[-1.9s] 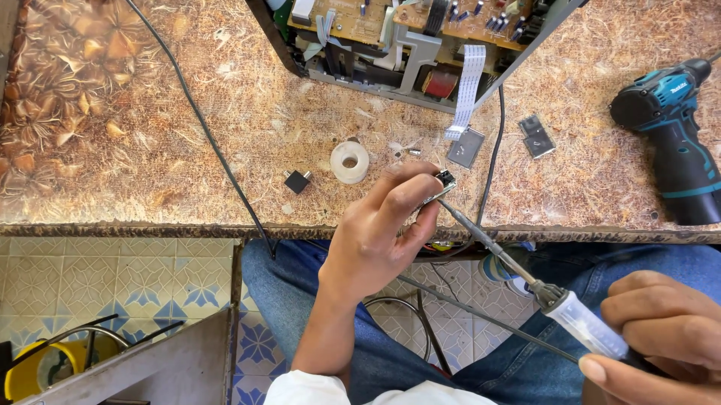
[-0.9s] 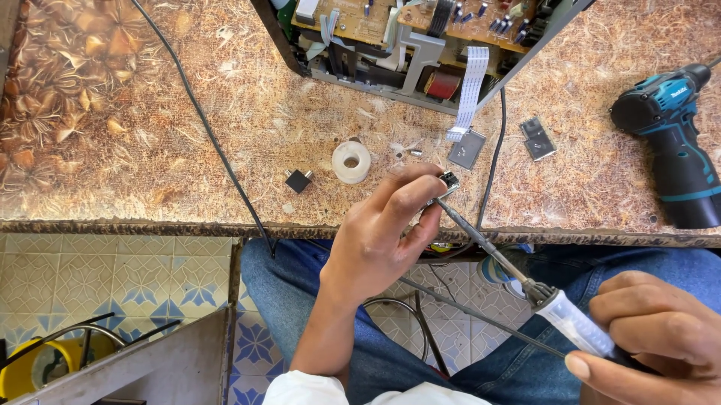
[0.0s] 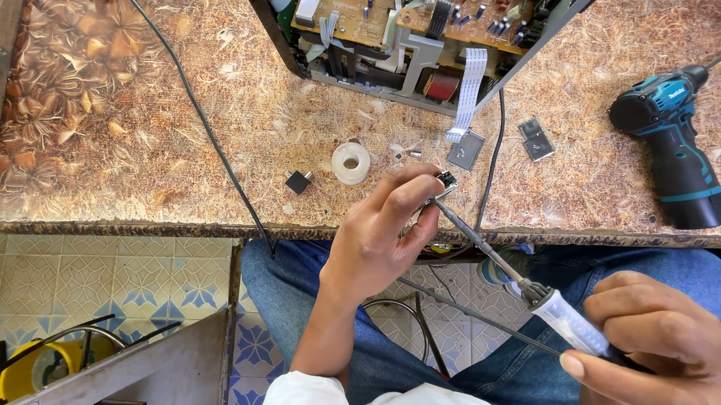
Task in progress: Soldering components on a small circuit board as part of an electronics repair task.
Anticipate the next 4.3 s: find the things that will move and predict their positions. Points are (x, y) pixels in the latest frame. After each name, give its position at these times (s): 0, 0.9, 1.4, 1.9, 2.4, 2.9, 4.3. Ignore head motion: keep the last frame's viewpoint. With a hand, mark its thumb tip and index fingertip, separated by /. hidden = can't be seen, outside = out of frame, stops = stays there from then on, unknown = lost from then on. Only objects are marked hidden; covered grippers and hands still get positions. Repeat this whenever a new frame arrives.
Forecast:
small circuit board with metal frame: (440, 188) (446, 178) (457, 184) (461, 186) stops
soldering iron: (545, 303) (598, 286) (597, 263) stops
left hand: (435, 206)/(435, 187) (429, 197)/(440, 192) (450, 203)/(449, 195) (446, 202)/(456, 201) (445, 201)/(456, 201) (453, 205)/(456, 199) (452, 205)/(459, 199)
right hand: (568, 370)/(569, 358) (698, 370)/(662, 329) (695, 319)/(655, 306) (698, 305)/(665, 305) (707, 306)/(681, 288) (705, 305)/(679, 285) (710, 307)/(675, 289)

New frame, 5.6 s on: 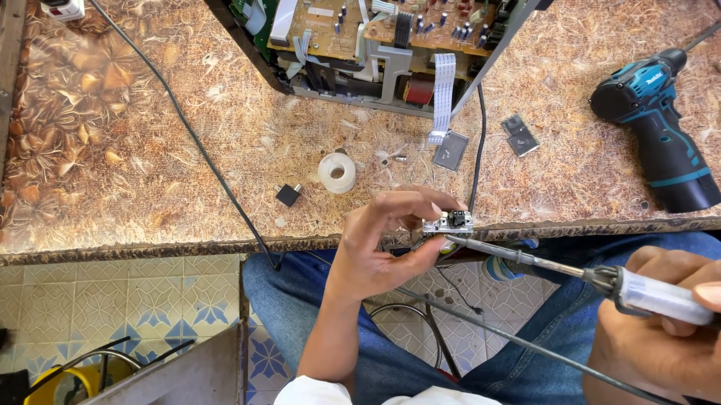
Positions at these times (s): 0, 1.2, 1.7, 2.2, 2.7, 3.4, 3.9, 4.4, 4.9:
small circuit board with metal frame: (448, 224) (454, 224) (453, 221) (453, 220) (451, 215) (307, 174) (310, 168) (317, 166) (316, 167)
soldering iron: (616, 285) (603, 276) (606, 278) (641, 285) (660, 248) (468, 206) (440, 193) (436, 189) (436, 188)
left hand: (445, 238)/(430, 211) (454, 238)/(444, 216) (454, 239)/(442, 213) (452, 234)/(443, 208) (447, 231)/(437, 203) (307, 178)/(259, 175) (313, 173)/(266, 167) (319, 172)/(274, 164) (320, 175)/(274, 166)
right hand: (710, 285)/(687, 317) (719, 315)/(684, 294) outside/(686, 303) outside/(702, 324) outside/(691, 303) (491, 224)/(490, 208) (461, 207)/(452, 188) stops

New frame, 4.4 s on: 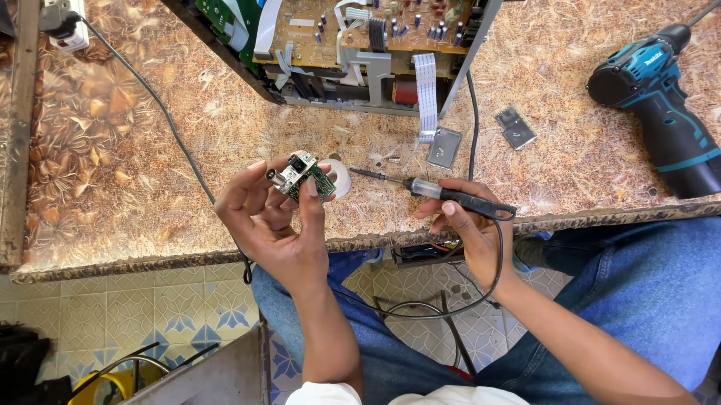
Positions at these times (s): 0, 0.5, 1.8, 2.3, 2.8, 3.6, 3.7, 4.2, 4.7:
small circuit board with metal frame: (302, 177) (300, 178) (324, 182) (506, 232) (571, 243) (608, 261) (603, 261) (567, 263) (560, 266)
soldering iron: (429, 189) (430, 188) (527, 204) (565, 196) (640, 202) (638, 208) (632, 209) (590, 209) (603, 213)
left hand: (304, 182)/(259, 177) (305, 185)/(259, 179) (334, 192)/(283, 180) (505, 253)/(450, 210) (583, 297)/(518, 235) (632, 312)/(659, 253) (630, 314)/(650, 248) (602, 328)/(614, 252) (589, 322)/(598, 255)
right hand: (448, 207)/(441, 184) (449, 206)/(441, 183) (542, 243)/(552, 206) (494, 272)/(557, 254) (546, 280)/(637, 253) (571, 295)/(658, 256) (564, 297)/(648, 256) (533, 292)/(608, 249) (531, 292)/(619, 250)

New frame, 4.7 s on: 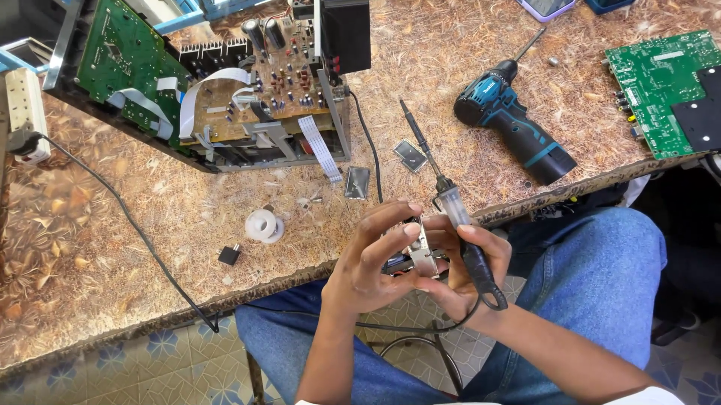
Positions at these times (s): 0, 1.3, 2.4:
small circuit board with metal frame: (420, 249) (387, 224) (199, 295)
soldering iron: (452, 202) (570, 247) (369, 242)
left hand: (440, 285)/(417, 230) (391, 242)/(383, 197) (252, 288)/(143, 295)
right hand: (421, 278)/(469, 228) (677, 359)/(603, 285) (406, 295)/(405, 242)

